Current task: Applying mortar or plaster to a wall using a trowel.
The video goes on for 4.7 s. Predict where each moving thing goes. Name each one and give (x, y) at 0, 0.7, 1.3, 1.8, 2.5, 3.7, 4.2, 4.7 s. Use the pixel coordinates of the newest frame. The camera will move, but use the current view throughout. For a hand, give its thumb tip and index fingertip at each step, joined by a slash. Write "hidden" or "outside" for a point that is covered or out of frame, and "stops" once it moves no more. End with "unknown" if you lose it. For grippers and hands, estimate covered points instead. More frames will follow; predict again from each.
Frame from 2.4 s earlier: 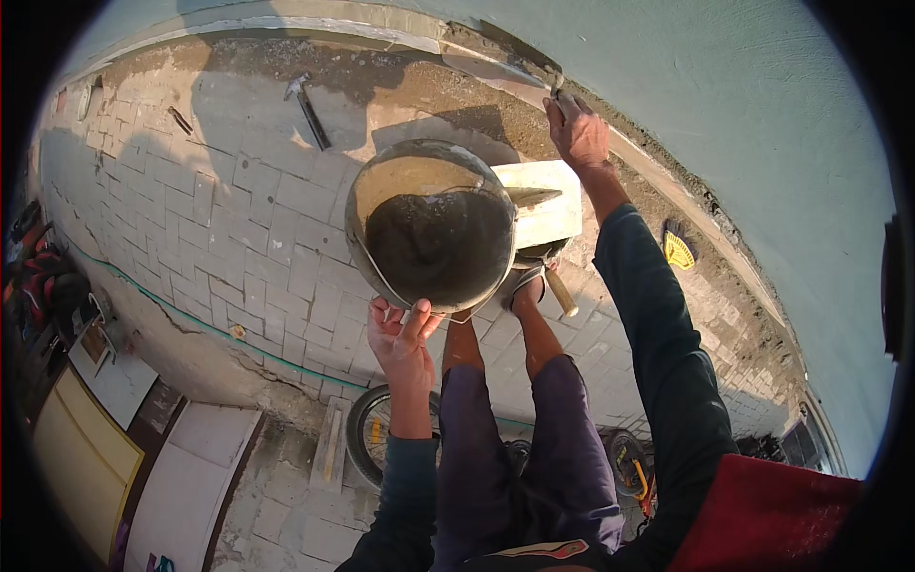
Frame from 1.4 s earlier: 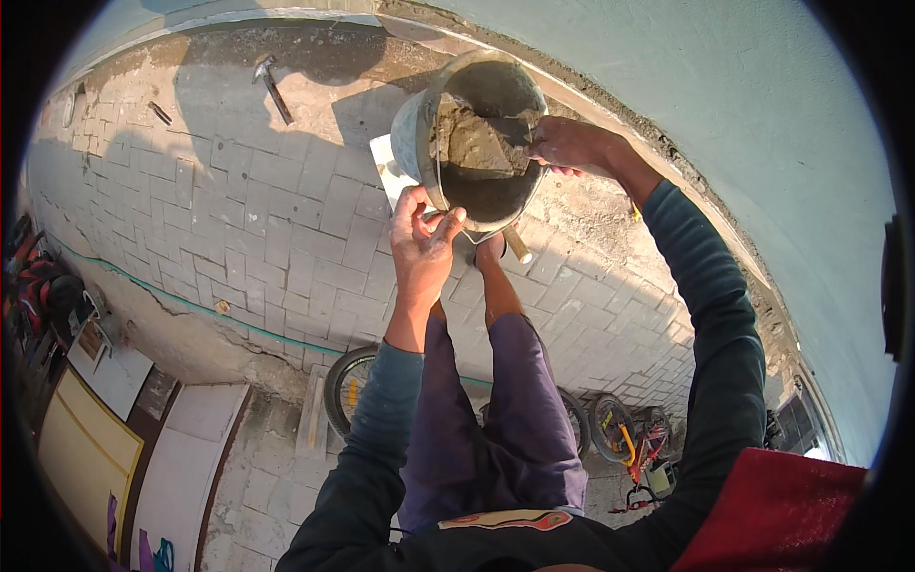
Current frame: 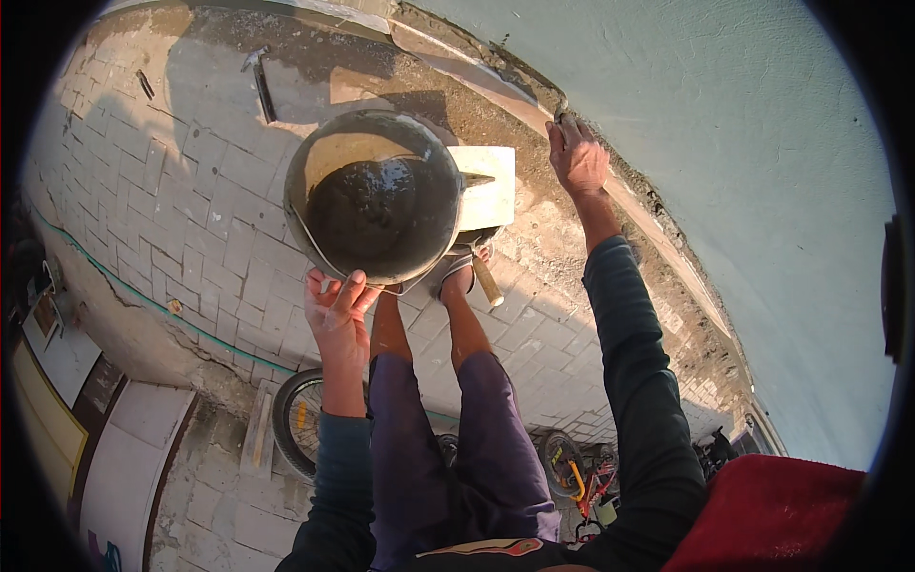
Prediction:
grey mortar bucket with wire handle: (375, 197) (295, 219) (311, 119) (319, 110) (343, 105) (409, 131) (430, 133) (420, 124)
square-bladed mortar trowel: (538, 86) (528, 84) (560, 85) (521, 45) (583, 98) (452, 127) (561, 121) (614, 124)
left hand: (361, 271)/(329, 270) (277, 283)/(260, 276) (284, 178)/(266, 175) (306, 146)/(289, 143) (325, 141)/(305, 139) (394, 163)/(380, 149) (389, 166)/(374, 149) (379, 162)/(361, 147)
right hand: (553, 121)/(562, 116) (539, 129)/(549, 131) (570, 130)/(580, 122) (531, 93)/(543, 92) (588, 141)/(597, 141) (492, 134)/(496, 155) (590, 163)/(580, 176) (614, 169)/(626, 164)

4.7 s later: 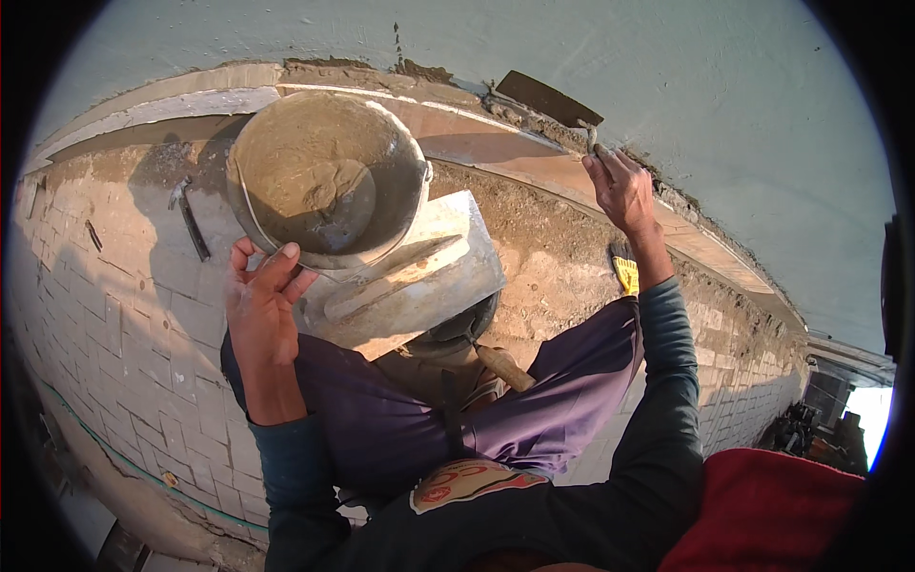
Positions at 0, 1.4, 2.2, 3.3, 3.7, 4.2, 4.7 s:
grey mortar bucket with wire handle: (327, 179) (328, 186) (382, 191) (393, 179) (386, 181) (381, 181) (373, 185)
square-bladed mortar trowel: (562, 107) (521, 86) (445, 211) (597, 122) (595, 131) (596, 126) (573, 117)
left hand: (288, 243)/(266, 233) (294, 249)/(269, 236) (367, 259)/(348, 232) (336, 247)/(311, 227) (331, 250)/(300, 236) (324, 252)/(292, 238) (319, 256)/(287, 240)
right hand: (588, 159)/(597, 148) (549, 140)/(559, 129) (468, 194)/(503, 215) (625, 172)/(630, 169) (618, 178)/(625, 168) (618, 176)/(625, 167) (598, 161)/(605, 153)

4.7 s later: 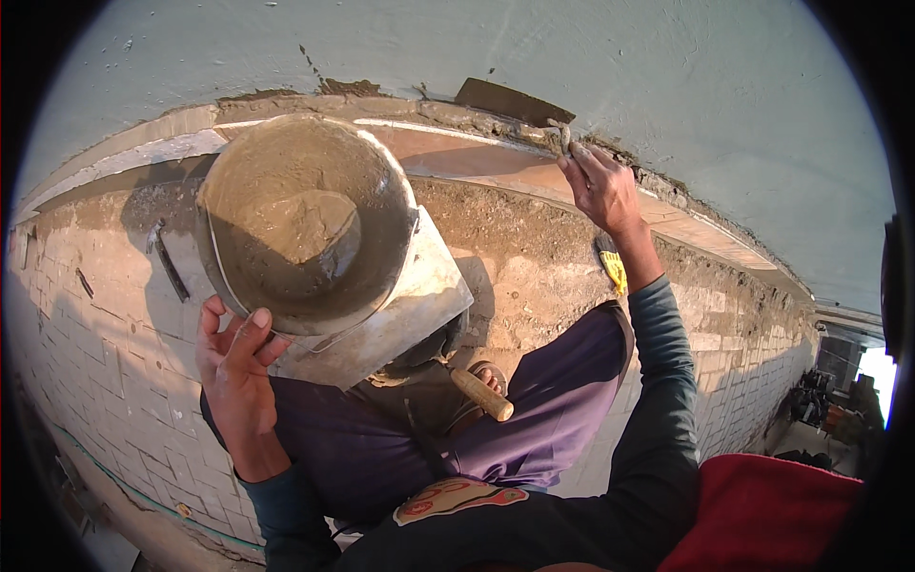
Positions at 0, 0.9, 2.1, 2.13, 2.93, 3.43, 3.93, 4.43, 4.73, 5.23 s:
grey mortar bucket with wire handle: (306, 225) (306, 224) (304, 223) (304, 224) (296, 227) (277, 228) (275, 227) (271, 231) (264, 235) (242, 241)
square-bladed mortar trowel: (530, 110) (545, 106) (558, 119) (555, 121) (564, 122) (528, 159) (598, 198) (540, 156) (478, 87) (363, 74)
left hand: (259, 308)/(232, 292) (258, 305)/(235, 293) (253, 305)/(224, 295) (253, 305)/(223, 295) (251, 308)/(223, 298) (237, 309)/(209, 303) (231, 307)/(205, 300) stops
right hand: (564, 155)/(572, 144) (571, 158)/(581, 145) (589, 171)/(596, 158) (587, 173)/(593, 160) (597, 182)/(603, 173) (575, 172)/(587, 181) (640, 217)/(643, 235) (592, 195)/(600, 200) (525, 135)/(533, 119) (409, 122)/(423, 111)

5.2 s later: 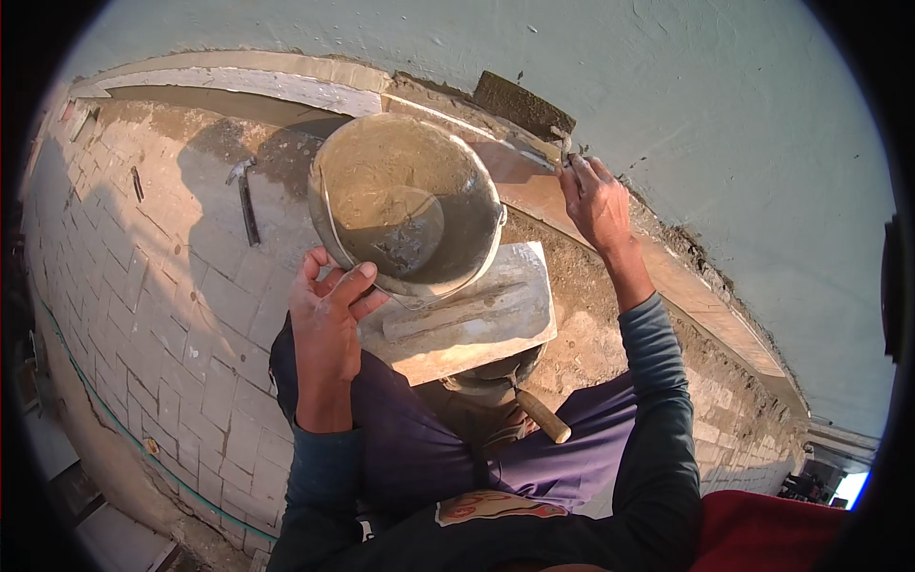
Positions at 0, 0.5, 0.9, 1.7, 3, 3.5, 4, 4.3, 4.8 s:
grey mortar bucket with wire handle: (406, 207) (344, 199) (340, 195) (376, 197) (350, 196) (346, 198) (334, 198) (345, 197) (353, 198)
square-bladed mortar trowel: (536, 114) (433, 119) (513, 157) (416, 189) (453, 77) (455, 73) (449, 123) (495, 150) (507, 156)
left hand: (367, 262)/(342, 246) (328, 251)/(304, 244) (321, 244)/(296, 238) (373, 242)/(351, 227) (343, 238)/(328, 233) (341, 240)/(323, 234) (325, 244)/(307, 239) (329, 241)/(306, 238) (333, 247)/(303, 240)
right hand: (562, 170)/(572, 166) (469, 118)/(489, 139) (553, 166)/(566, 189) (446, 194)/(461, 191) (485, 121)/(496, 118) (486, 124)/(499, 124) (493, 130)/(515, 148) (537, 160)/(554, 186) (555, 171)/(574, 196)

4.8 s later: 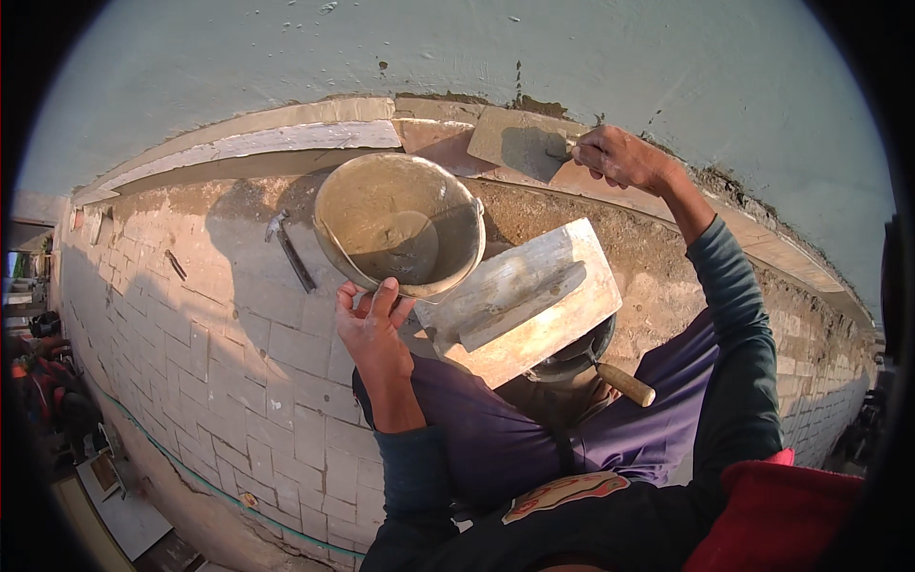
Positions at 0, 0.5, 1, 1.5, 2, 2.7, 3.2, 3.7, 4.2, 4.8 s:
grey mortar bucket with wire handle: (399, 226) (386, 253) (562, 254) (724, 313) (705, 300) (713, 301) (698, 290) (691, 285) stops
square-bladed mortar trowel: (530, 146) (629, 166) (760, 193) (776, 208) (759, 201) (692, 298) (711, 277) (733, 165) (734, 164) (726, 175)
left hand: (393, 277)/(362, 278) (374, 340)/(342, 335) (521, 405)/(464, 367) (703, 331)/(695, 308) (687, 314)/(679, 303) (705, 320)/(697, 310) (682, 305)/(670, 294) (678, 300)/(668, 293) (673, 300)/(661, 293) (672, 297)/(661, 292)
right hand: (580, 147)/(604, 167) (679, 211)/(683, 206) (767, 243)/(772, 233) (785, 243)/(787, 235) (770, 237)/(772, 230) (711, 295)/(714, 304) (738, 281)/(738, 296) (756, 198)/(757, 190) (754, 202)/(757, 193) (744, 209)/(747, 206)

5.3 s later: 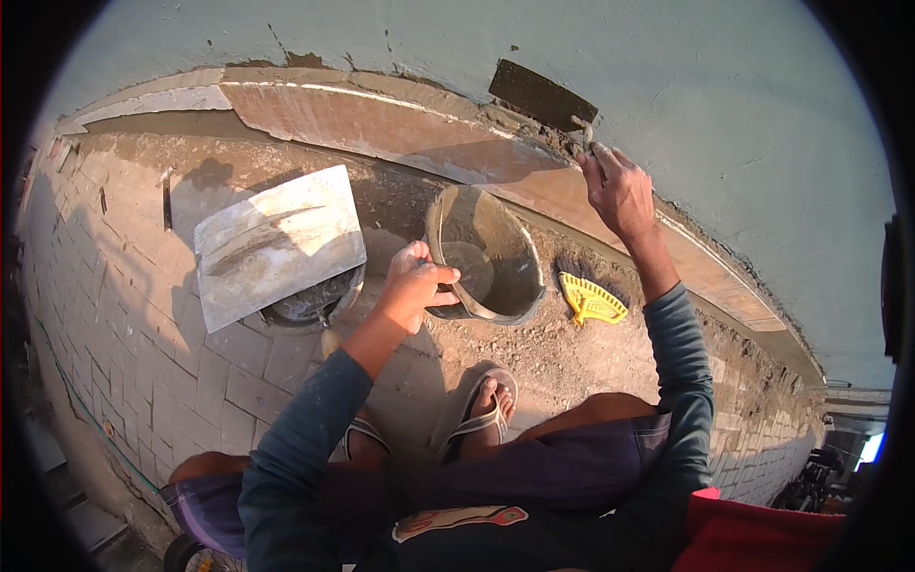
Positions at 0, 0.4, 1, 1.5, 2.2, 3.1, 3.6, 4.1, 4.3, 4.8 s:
grey mortar bucket with wire handle: (483, 255) (480, 254) (487, 256) (484, 261) (502, 282) (508, 264) (497, 271) (489, 275) stops
square-bladed mortar trowel: (556, 104) (536, 96) (579, 176) (618, 207) (530, 265) (585, 221) (615, 140) (613, 141) (628, 143) (590, 205)
left hand: (453, 264)/(438, 255) (451, 264)/(436, 256) (453, 264)/(435, 259) (463, 233)/(440, 231) (517, 274)/(504, 230) (452, 235)/(445, 224) (449, 247)/(442, 239) (441, 249)/(436, 241) stops
right hand: (582, 153)/(592, 149) (566, 141)/(578, 142) (618, 177)/(630, 202) (663, 220)/(667, 242) (544, 284)/(550, 285) (640, 250)/(631, 276) (646, 189)/(654, 184) (640, 189)/(646, 181) (650, 202)/(656, 198) (638, 215)/(643, 241)

